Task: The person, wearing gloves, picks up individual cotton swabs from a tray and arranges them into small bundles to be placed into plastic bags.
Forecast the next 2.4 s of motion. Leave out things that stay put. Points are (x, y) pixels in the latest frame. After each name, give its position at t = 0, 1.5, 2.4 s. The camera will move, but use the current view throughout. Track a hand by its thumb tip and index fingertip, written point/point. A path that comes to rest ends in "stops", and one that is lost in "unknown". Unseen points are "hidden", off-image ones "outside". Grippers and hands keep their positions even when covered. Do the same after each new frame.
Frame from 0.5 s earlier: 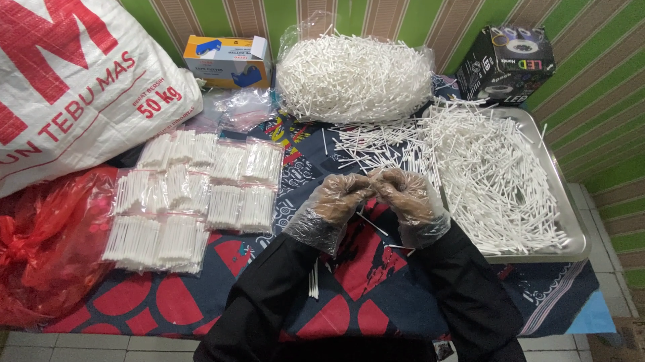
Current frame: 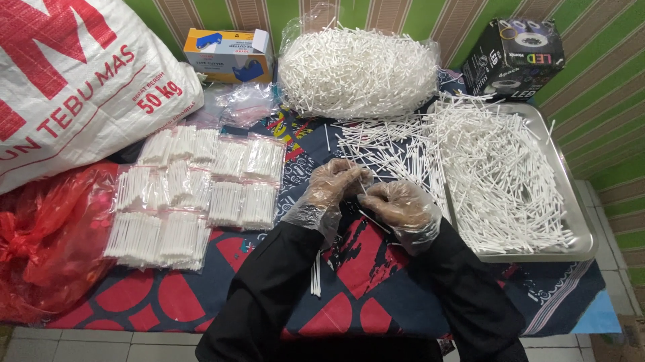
left hand: (364, 169)/(360, 165) (377, 174)/(374, 171) (375, 181)/(375, 180)
right hand: (357, 200)/(359, 195) (375, 189)/(373, 182) (398, 170)/(395, 165)

